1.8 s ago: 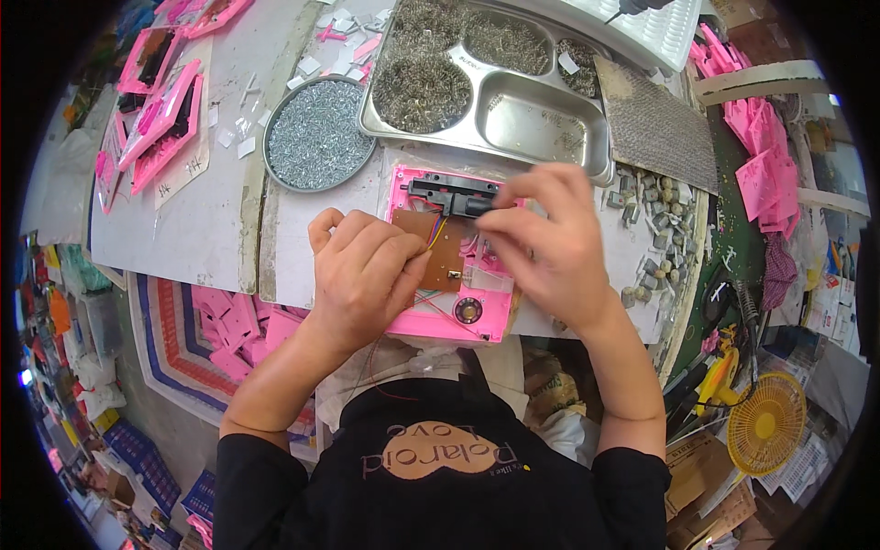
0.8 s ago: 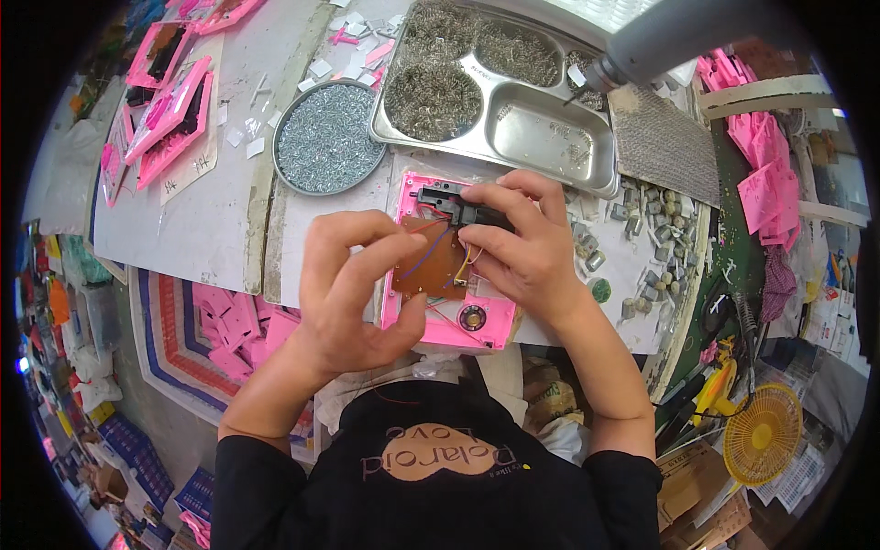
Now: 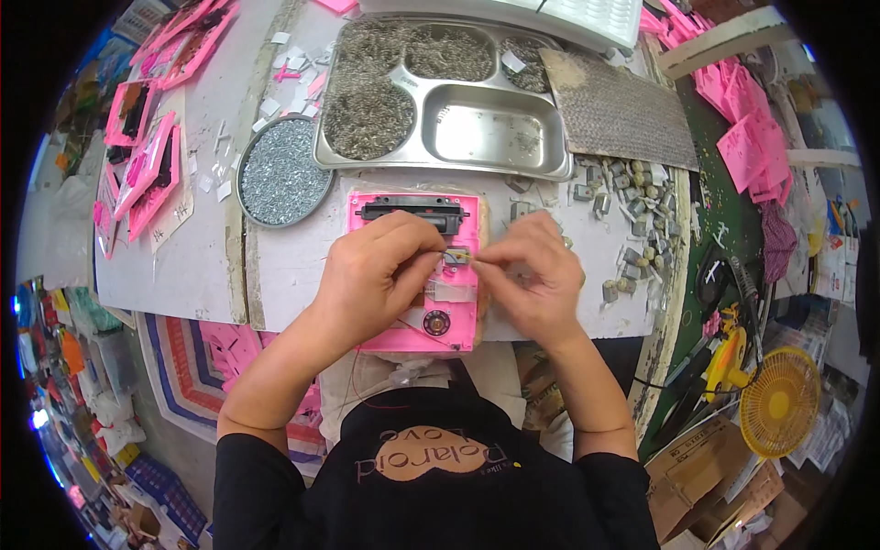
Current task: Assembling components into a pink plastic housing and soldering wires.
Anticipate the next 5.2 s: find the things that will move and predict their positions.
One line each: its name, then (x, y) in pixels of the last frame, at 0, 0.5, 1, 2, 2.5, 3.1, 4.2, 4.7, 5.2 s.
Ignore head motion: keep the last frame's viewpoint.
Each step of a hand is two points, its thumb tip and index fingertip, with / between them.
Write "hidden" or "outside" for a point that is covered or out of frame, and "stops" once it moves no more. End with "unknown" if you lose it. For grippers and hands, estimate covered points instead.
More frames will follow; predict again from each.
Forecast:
soldering iron: (744, 286) (749, 302) (666, 344) (542, 282) (543, 285) (542, 284) (553, 283) (558, 279) (479, 225)
bunch of thin colored wires: (448, 249) (449, 258) (445, 260) (448, 258) (448, 259) (448, 259) (447, 259) (430, 255) (421, 253)
left hand: (434, 257)/(435, 247) (443, 266)/(441, 258) (436, 271)/(436, 261) (435, 267)/(437, 255) (435, 268)/(436, 256) (434, 267)/(436, 256) (436, 267)/(434, 256) (418, 263)/(415, 253) (408, 263)/(403, 254)
right hand: (488, 265)/(496, 257) (752, 321)/(748, 310) (682, 365)/(683, 346) (533, 320)/(545, 300) (532, 319)/(544, 299) (528, 318)/(540, 298) (539, 314)/(554, 294) (522, 318)/(541, 285) (461, 267)/(468, 214)

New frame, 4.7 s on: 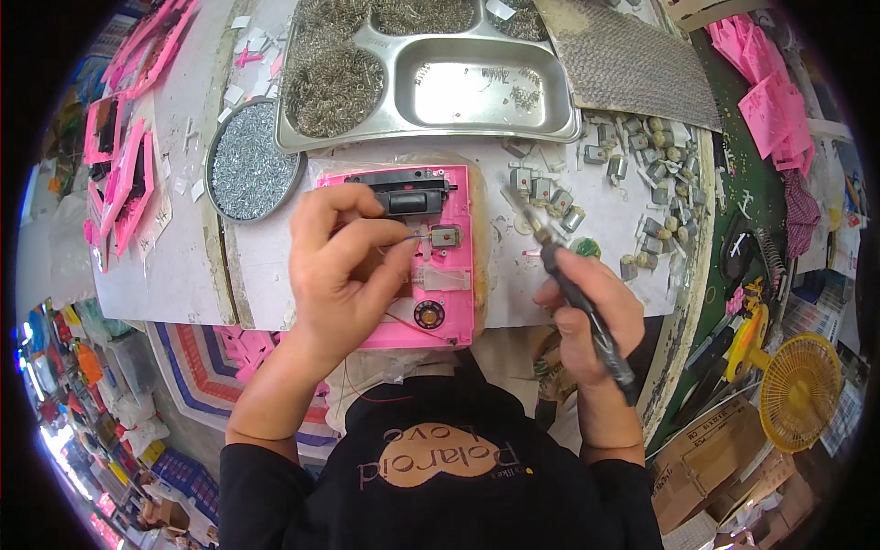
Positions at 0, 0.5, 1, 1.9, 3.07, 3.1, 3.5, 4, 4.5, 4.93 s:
soldering iron: (567, 279) (483, 200) (568, 222) (704, 412) (750, 403) (753, 397) (778, 288) (771, 272) stops
small silver motor: (444, 236) (447, 235) (472, 275) (608, 416) (555, 301) stops
bunch of thin colored wires: (419, 236) (405, 237) (378, 233) (332, 226) stops
left hand: (405, 248)/(399, 237) (394, 248)/(386, 239) (390, 250)/(375, 215) (598, 417)/(607, 410) (480, 359)/(480, 355) (479, 356)/(478, 353) (400, 343)/(405, 338) (398, 408)/(406, 398) (389, 398)/(394, 384) (415, 417)/(428, 398)
right hand: (527, 307)/(548, 270) (456, 248)/(456, 189) (485, 288)/(533, 226) (597, 441)/(707, 417) (748, 418)/(747, 403) (757, 403)/(755, 388) (786, 282)/(780, 274) (694, 366)/(695, 339) (474, 403)/(478, 390) (485, 405)/(497, 398)

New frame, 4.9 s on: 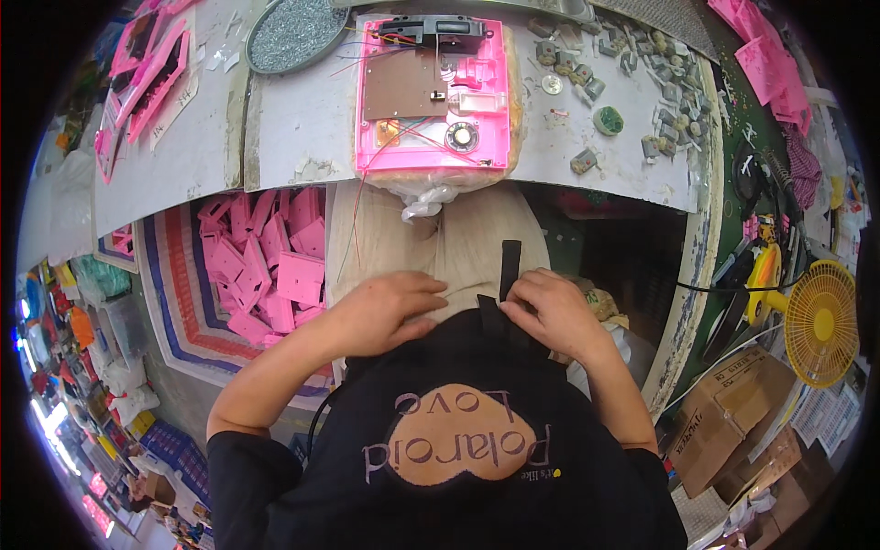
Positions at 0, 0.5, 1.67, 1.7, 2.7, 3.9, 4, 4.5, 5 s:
small silver motor: hidden hidden hidden hidden (615, 125) (532, 167) (533, 167) (542, 170) (540, 185)
left hand: (425, 322)/(442, 299) (332, 350)/(358, 311) outside outside (368, 142)/(376, 133) (513, 198)/(515, 149) (512, 197)/(513, 151) (504, 185)/(505, 154) (497, 195)/(501, 166)
right hand: (507, 310)/(518, 304) (650, 186)/(647, 173) (678, 129)/(679, 121) (677, 123)/(677, 116) (626, 140)/(616, 109) (531, 191)/(506, 148) (529, 196)/(514, 144) (528, 188)/(535, 135) (524, 208)/(537, 163)

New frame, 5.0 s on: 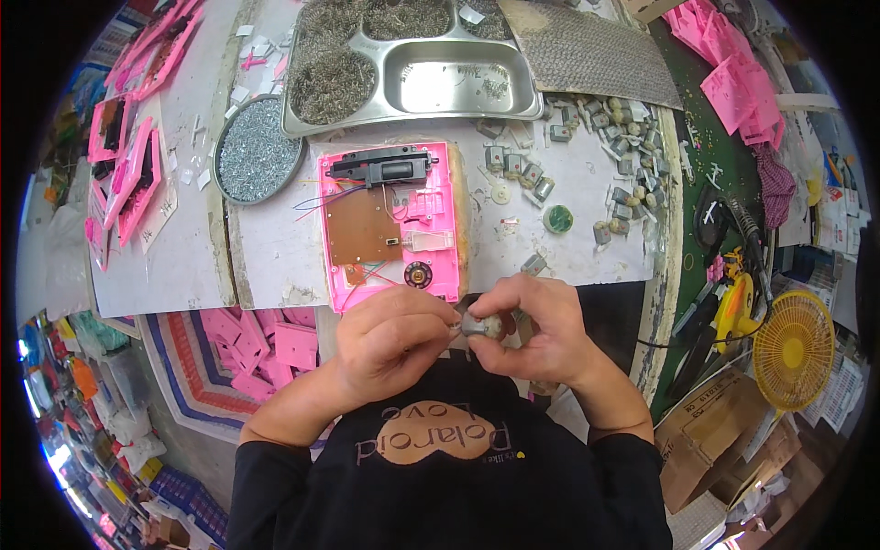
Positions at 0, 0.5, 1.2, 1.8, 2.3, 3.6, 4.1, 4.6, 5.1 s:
small silver motor: (481, 326) (467, 330) (489, 277) (508, 205) (431, 204) hidden hidden hidden (425, 205)
left hand: (449, 331)/(446, 324) (440, 325)/(435, 314) (377, 264)/(364, 247) (416, 246)/(422, 235) (400, 262)/(404, 248) (388, 217)/(387, 201) (398, 195)/(394, 175) (366, 242)/(371, 226) (327, 217)/(308, 175)
right hand: (471, 341)/(477, 312) (472, 338)/(470, 324) (489, 289)/(485, 260) (507, 224)/(508, 189) (446, 219)/(440, 192) (480, 268)/(492, 254) (489, 293)/(493, 288) (478, 301)/(483, 291) (523, 303)/(528, 292)

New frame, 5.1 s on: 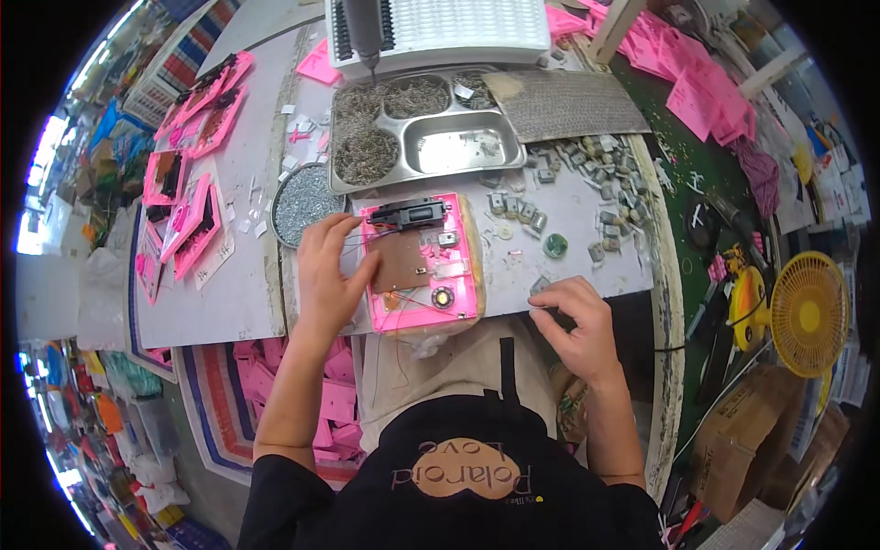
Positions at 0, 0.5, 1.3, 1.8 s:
left hand: (371, 255)/(356, 220) (371, 252)/(371, 243) (372, 254)/(370, 239) (372, 255)/(359, 231)
right hand: (537, 314)/(540, 303) (477, 259)/(476, 245) (452, 254)/(443, 243) (400, 245)/(396, 237)

